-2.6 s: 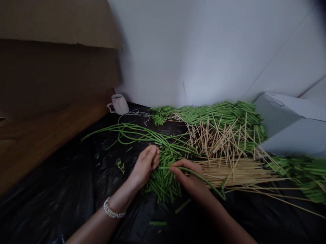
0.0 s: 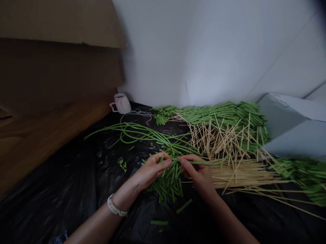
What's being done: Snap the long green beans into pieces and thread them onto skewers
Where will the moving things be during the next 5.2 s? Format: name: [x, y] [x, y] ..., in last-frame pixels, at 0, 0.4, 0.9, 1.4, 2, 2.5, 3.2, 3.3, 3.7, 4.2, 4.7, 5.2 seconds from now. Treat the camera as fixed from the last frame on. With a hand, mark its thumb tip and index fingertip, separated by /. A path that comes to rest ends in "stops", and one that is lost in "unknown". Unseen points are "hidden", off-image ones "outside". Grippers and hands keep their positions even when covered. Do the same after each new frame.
long green bean: [203, 163] [200, 192] [193, 164] [195, 160] [198, 179] [194, 167] [189, 160] [194, 163] [181, 174] [183, 163] [179, 169] [171, 165]
handful of short green bean pieces: [161, 160] [163, 163] [164, 165] [165, 167] [160, 160] [161, 162] [163, 165] [161, 162] [160, 160] [165, 166] [167, 170] [163, 164]
left hand: [173, 160]/[169, 164] [170, 156]/[167, 159] [172, 157]/[172, 166] [176, 167]/[175, 176] [170, 157]/[166, 161] [171, 156]/[170, 165] [177, 166]/[173, 170] [175, 161]/[171, 165] [167, 152]/[165, 158] [178, 167]/[175, 172] [180, 174]/[175, 178] [168, 155]/[168, 160]
right hand: [181, 160]/[178, 160] [170, 172]/[165, 167] [173, 167]/[173, 170] [178, 162]/[182, 166] [172, 173]/[167, 166] [174, 167]/[172, 171] [178, 162]/[179, 163] [180, 161]/[177, 161] [172, 171]/[164, 161] [175, 165]/[177, 165] [179, 160]/[180, 165] [172, 168]/[172, 167]

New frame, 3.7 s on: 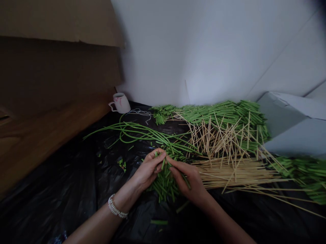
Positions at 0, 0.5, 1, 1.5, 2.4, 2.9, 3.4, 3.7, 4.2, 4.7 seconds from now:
long green bean: [181, 174] [182, 162] [179, 168] [171, 165] [171, 157] [175, 163] hidden hidden hidden hidden
handful of short green bean pieces: [159, 159] [164, 165] [166, 170] [162, 164] [158, 158] [163, 165] [149, 159] [152, 161] [155, 164] [155, 165]
left hand: [167, 152]/[164, 157] [177, 167]/[175, 172] [180, 174]/[175, 178] [168, 155]/[168, 159] [170, 157]/[173, 155] [176, 166]/[173, 173] [155, 144]/[158, 143] [159, 149]/[161, 143] [166, 153]/[167, 151] [166, 153]/[166, 152]
right hand: [172, 171]/[163, 160] [174, 164]/[176, 165] [179, 160]/[180, 164] [172, 168]/[171, 167] [180, 165]/[173, 156] [177, 166]/[176, 175] [190, 151]/[192, 139] [173, 162]/[170, 155] [178, 159]/[174, 151] [176, 158]/[173, 152]

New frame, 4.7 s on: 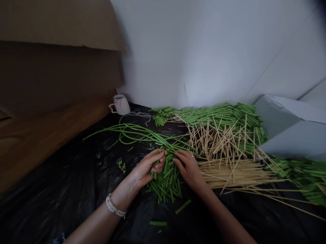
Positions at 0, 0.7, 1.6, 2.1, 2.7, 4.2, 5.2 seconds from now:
long green bean: [154, 138] [159, 140] [177, 142] [136, 153] [160, 137] [187, 146] [188, 155]
left hand: [166, 154]/[166, 153] [166, 154]/[169, 153] [170, 160]/[169, 164] [171, 158]/[168, 159] [172, 162]/[172, 170] [169, 154]/[168, 163] [163, 150]/[167, 156]
right hand: [175, 159]/[173, 153] [168, 182]/[163, 176] [170, 166]/[172, 172] [170, 166]/[167, 169] [178, 172]/[180, 183] [173, 173]/[174, 170] [174, 169]/[176, 173]

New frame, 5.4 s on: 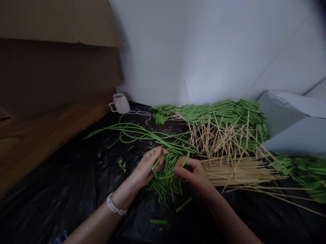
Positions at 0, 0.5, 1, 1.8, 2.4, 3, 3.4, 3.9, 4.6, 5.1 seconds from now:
long green bean: [188, 154] [182, 154] [206, 185] [187, 158] [197, 167] [188, 165] [188, 155] [186, 167] [182, 168] [183, 166]
handful of short green bean pieces: [155, 163] [162, 172] [157, 166] [161, 170] [158, 165] [162, 169] [164, 170] [157, 168] [162, 171] [167, 173]
left hand: [164, 148]/[168, 154] [175, 170]/[171, 176] [164, 150]/[160, 158] [176, 166]/[173, 169] [167, 153]/[164, 161] [174, 162]/[172, 170] [177, 168]/[172, 172] [167, 156]/[164, 163] [178, 174]/[174, 175] [182, 178]/[180, 182]
right hand: [173, 171]/[176, 174] [179, 160]/[176, 160] [161, 183]/[163, 182] [177, 165]/[178, 163] [172, 168]/[175, 174] [173, 167]/[178, 168] [182, 156]/[181, 159] [173, 167]/[173, 163] [177, 175]/[177, 173] [172, 168]/[178, 173]

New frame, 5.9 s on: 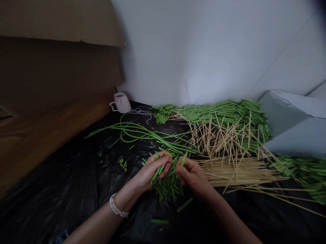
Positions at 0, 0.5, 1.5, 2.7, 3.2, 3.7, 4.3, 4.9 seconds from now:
long green bean: [183, 161] [174, 166] [175, 160] hidden hidden hidden hidden hidden
long green bean: hidden hidden hidden [142, 131] [140, 129] [179, 134] [189, 141] [200, 145]
handful of short green bean pieces: [158, 169] [161, 162] [161, 166] [154, 167] [154, 167] [161, 173] [158, 169] [161, 175]
left hand: [170, 155]/[170, 163] [175, 161]/[172, 163] [175, 163]/[173, 169] [166, 153]/[167, 155] [167, 153]/[168, 154] [178, 166]/[174, 172] [165, 149]/[170, 155] [176, 166]/[178, 170]
right hand: [174, 167]/[178, 173] [167, 171]/[176, 177] [180, 162]/[180, 172] [186, 156]/[181, 157] [176, 161]/[176, 162] [185, 156]/[187, 158] [177, 162]/[178, 162] [195, 150]/[193, 160]

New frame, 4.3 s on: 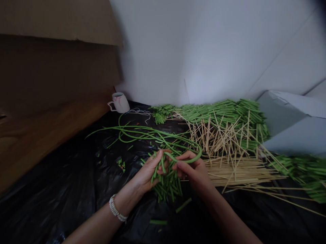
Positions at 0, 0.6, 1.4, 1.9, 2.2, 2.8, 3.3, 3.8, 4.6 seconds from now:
long green bean: [188, 141] [200, 145] [194, 146] [200, 152] [201, 151] [197, 150] [193, 148] [195, 149] [191, 149]
handful of short green bean pieces: [157, 169] [161, 176] [163, 178] [154, 169] [152, 167] [162, 177] [156, 166] [159, 171] [162, 179]
left hand: [165, 150]/[169, 156] [176, 167]/[177, 170] [180, 178]/[178, 178] [166, 152]/[162, 157] [164, 155]/[160, 160] [177, 171]/[175, 174] [163, 149]/[162, 155] [173, 164]/[172, 166] [178, 176]/[176, 178]
right hand: [176, 162]/[177, 162] [195, 150]/[193, 160] [182, 157]/[184, 161] [170, 169]/[167, 160] [183, 160]/[179, 169] [181, 158]/[182, 162] [168, 176]/[167, 178] [175, 168]/[177, 169] [178, 163]/[180, 166]

